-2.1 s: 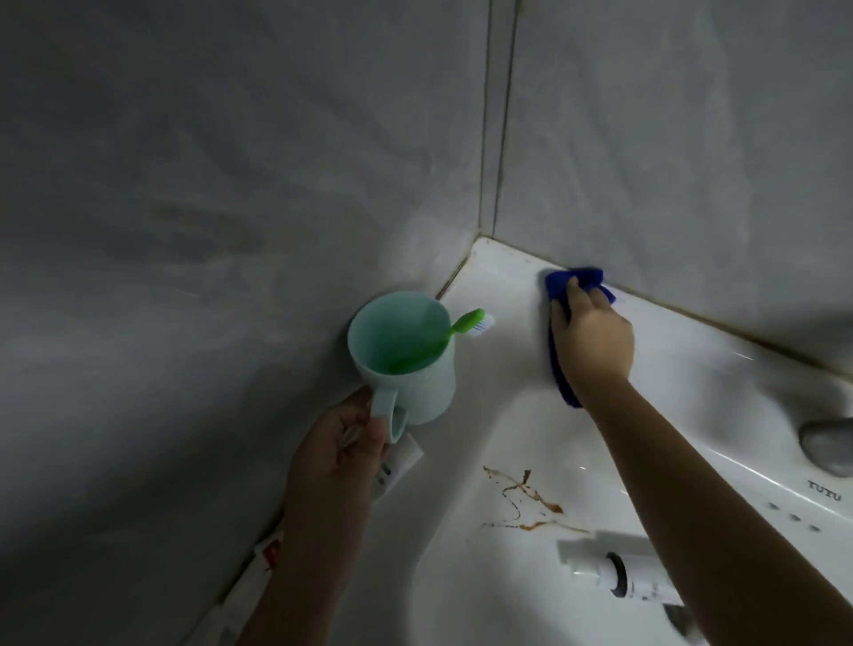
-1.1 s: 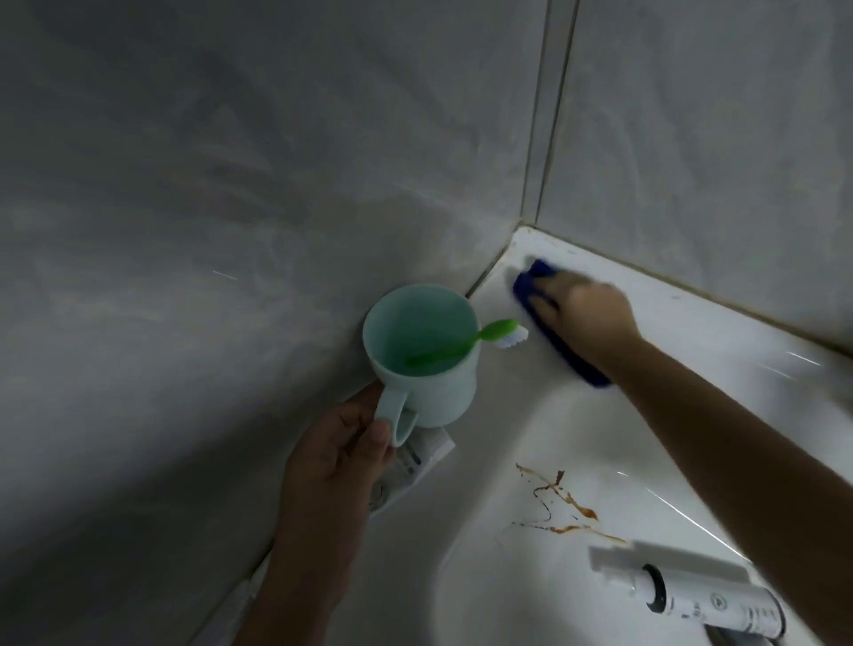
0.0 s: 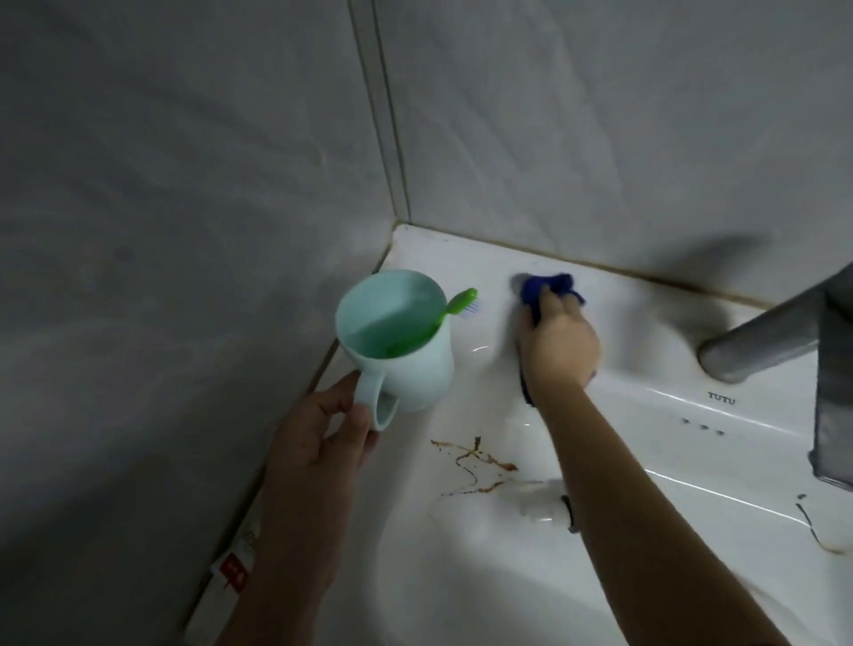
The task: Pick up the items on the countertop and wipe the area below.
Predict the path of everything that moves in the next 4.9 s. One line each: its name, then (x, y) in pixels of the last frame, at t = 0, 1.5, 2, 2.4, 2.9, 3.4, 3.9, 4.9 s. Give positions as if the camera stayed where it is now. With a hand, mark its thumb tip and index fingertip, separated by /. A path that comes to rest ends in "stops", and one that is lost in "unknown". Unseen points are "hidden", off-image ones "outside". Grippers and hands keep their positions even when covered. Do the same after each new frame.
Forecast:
mint green cup with toothbrush: (397, 342) (609, 304) stops
blue cloth: (542, 313) (501, 532) (420, 359) (393, 331) (373, 345) (352, 397) (365, 371) (324, 447)
white toothpaste tube with red and green label: (248, 546) (263, 550) (289, 498) (291, 468) (282, 465) (232, 548) outside outside
left hand: (368, 406)/(376, 396) (364, 489)/(336, 452) (332, 481)/(316, 434) (335, 460)/(315, 417) (332, 455)/(305, 413) (289, 532)/(278, 476) (253, 609)/(224, 563) outside
right hand: (536, 306)/(548, 296) (492, 467)/(487, 454) (411, 354)/(421, 334) (381, 332)/(377, 306) (362, 337)/(353, 318) (344, 398)/(344, 383) (348, 363)/(351, 344) (303, 436)/(313, 411)

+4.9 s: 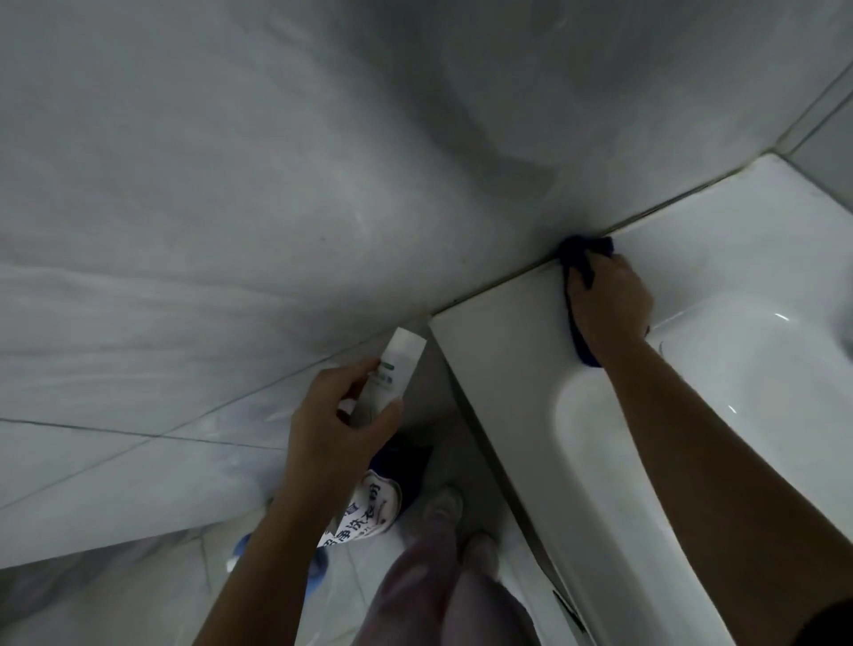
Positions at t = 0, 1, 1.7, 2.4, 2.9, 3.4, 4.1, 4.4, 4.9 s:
blue cloth: (581, 282) (459, 352) (547, 300) (651, 343) (777, 511) outside outside outside (850, 478)
white toothpaste tube with red and green label: (372, 404) (345, 434) (407, 390) (540, 318) (603, 287) (611, 297) stops
white pump bottle with black collar: (742, 494) (742, 494) (742, 494) (742, 494) (742, 494) (789, 523) (750, 516) (757, 471) (798, 267)
left hand: (397, 404)/(382, 359) (372, 431)/(352, 384) (436, 394)/(428, 347) (559, 331)/(562, 288) (620, 303)/(616, 273) (762, 509)/(776, 482) (741, 519)/(748, 488) (769, 476)/(767, 443) (815, 247)/(835, 200)
right hand: (581, 261)/(590, 252) (447, 360)/(452, 342) (536, 301)/(542, 291) (673, 305)/(668, 301) (816, 474)/(788, 480) outside outside outside outside

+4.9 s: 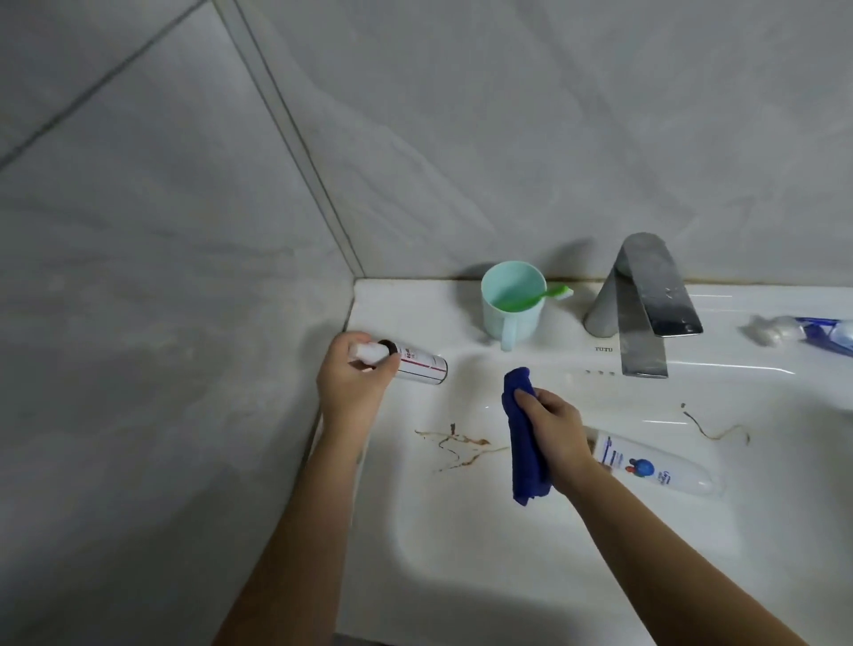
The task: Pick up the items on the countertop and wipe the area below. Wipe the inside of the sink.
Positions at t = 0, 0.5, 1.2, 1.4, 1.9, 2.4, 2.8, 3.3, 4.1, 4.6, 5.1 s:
blue cloth: (524, 437) (539, 447) (756, 557) (795, 572) (797, 583) (620, 496) (540, 460) (546, 467) (516, 450) (466, 437) (452, 424)
white pump bottle with black collar: (405, 361) (382, 318) stops
white spray bottle with blue logo: (656, 469) (656, 469) (662, 472) (655, 474) (653, 483) (467, 421) (351, 338) (341, 330) (347, 334) stops
left hand: (394, 357)/(373, 340) (391, 309)/(371, 297) (607, 472)/(599, 456) (632, 483)/(627, 447) (625, 486)/(625, 457) (481, 458)/(452, 426) (381, 361)/(357, 348) (375, 352)/(351, 345) (397, 518)/(388, 486) stops
right hand: (517, 395)/(517, 413) (535, 406)/(533, 424) (770, 514)/(754, 527) (807, 529)/(795, 539) (806, 537)/(800, 553) (618, 453)/(611, 472) (534, 419)/(528, 434) (541, 431)/(543, 448) (512, 429)/(519, 413) (466, 412)/(469, 405) (451, 400)/(455, 387)

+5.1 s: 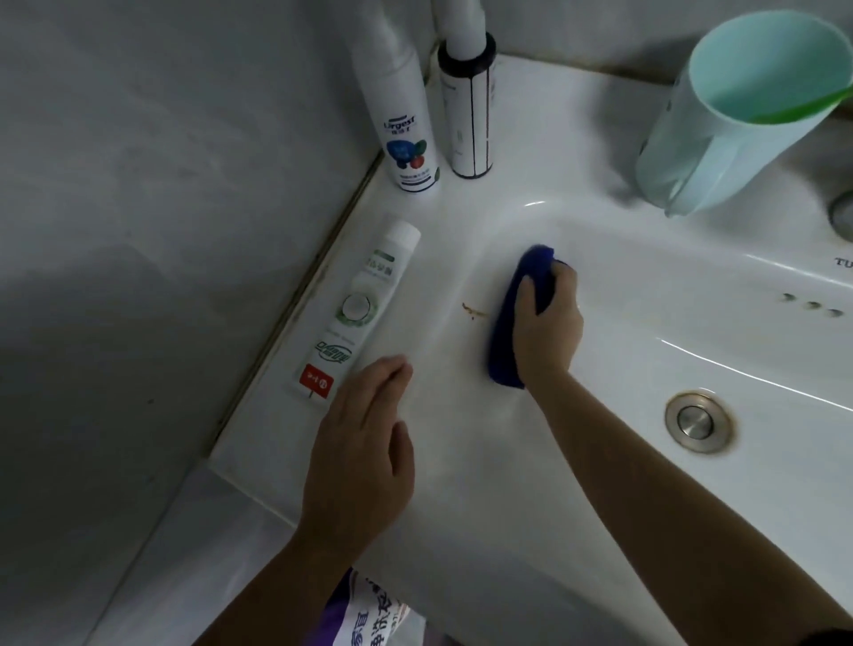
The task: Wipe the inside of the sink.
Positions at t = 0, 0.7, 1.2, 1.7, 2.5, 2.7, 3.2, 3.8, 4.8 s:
blue cloth: (517, 313) (537, 335) (494, 303) (507, 309) (524, 310) (483, 402) (530, 373) (444, 384) (466, 434)
right hand: (528, 279)/(541, 262) (556, 295)/(561, 284) (511, 263)/(521, 241) (511, 282)/(519, 261) (516, 282)/(521, 253) (475, 405)/(472, 368) (525, 349)/(526, 322) (439, 379)/(434, 341) (464, 444)/(447, 413)

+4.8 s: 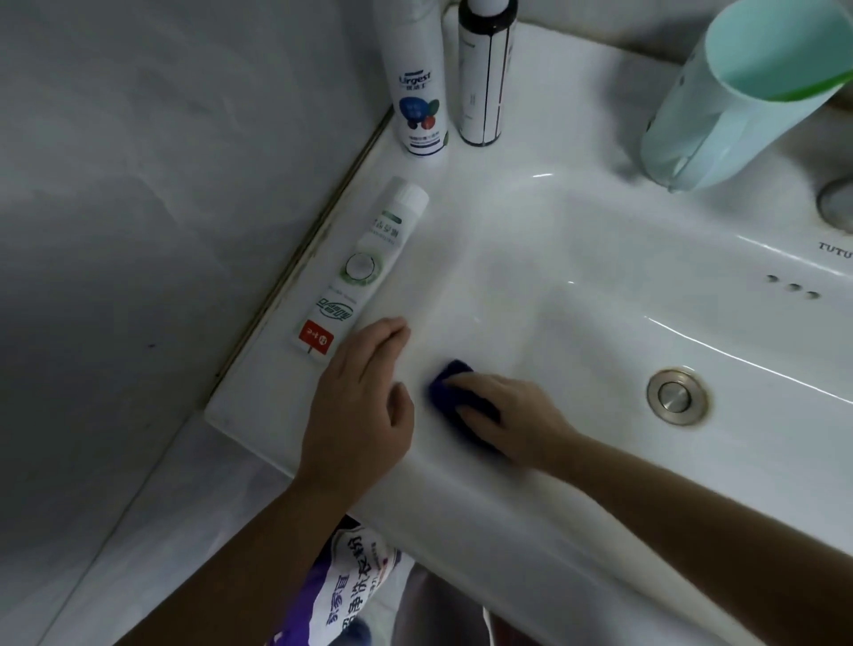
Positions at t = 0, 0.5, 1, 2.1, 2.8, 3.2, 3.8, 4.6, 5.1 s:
blue cloth: (461, 398) (471, 406) (414, 404) (616, 523) (584, 315) (564, 345) (586, 367) (792, 437) (739, 418)
left hand: (397, 382)/(399, 324) (399, 384)/(403, 331) (389, 473)/(353, 405) (429, 513)/(368, 417) (460, 312)/(451, 248) (446, 306)/(451, 243) (441, 309)/(448, 242) (613, 426)/(604, 349) (622, 437)/(603, 362)
right hand: (459, 406)/(443, 378) (461, 403)/(452, 364) (398, 411)/(385, 369) (572, 493)/(575, 486) (570, 294)/(585, 266) (553, 336)/(544, 312) (576, 377)/(572, 344) (803, 416)/(827, 396) (731, 395)/(738, 365)

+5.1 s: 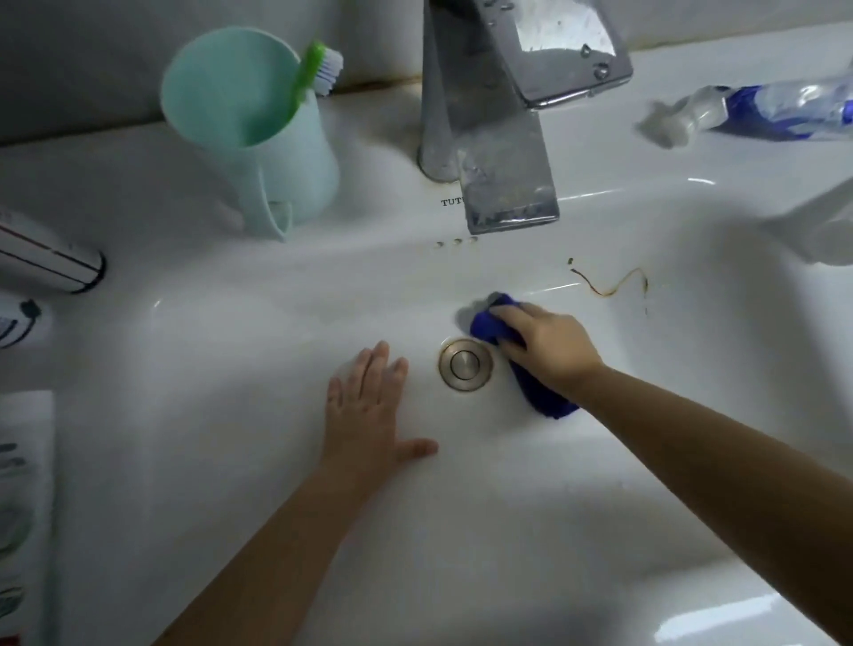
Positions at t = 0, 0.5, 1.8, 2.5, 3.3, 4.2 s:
blue cloth: (513, 349) (554, 359) (691, 378) (617, 362) (560, 286) (608, 293)
left hand: (440, 438)/(398, 373) (436, 457)/(390, 388) (541, 409)/(518, 304) (539, 412)/(510, 307) (536, 410)/(491, 308) (538, 407)/(476, 334)
right hand: (495, 337)/(488, 307) (542, 349)/(541, 323) (695, 406)/(689, 367) (611, 361)/(609, 328) (575, 258)/(593, 252) (623, 269)/(630, 254)

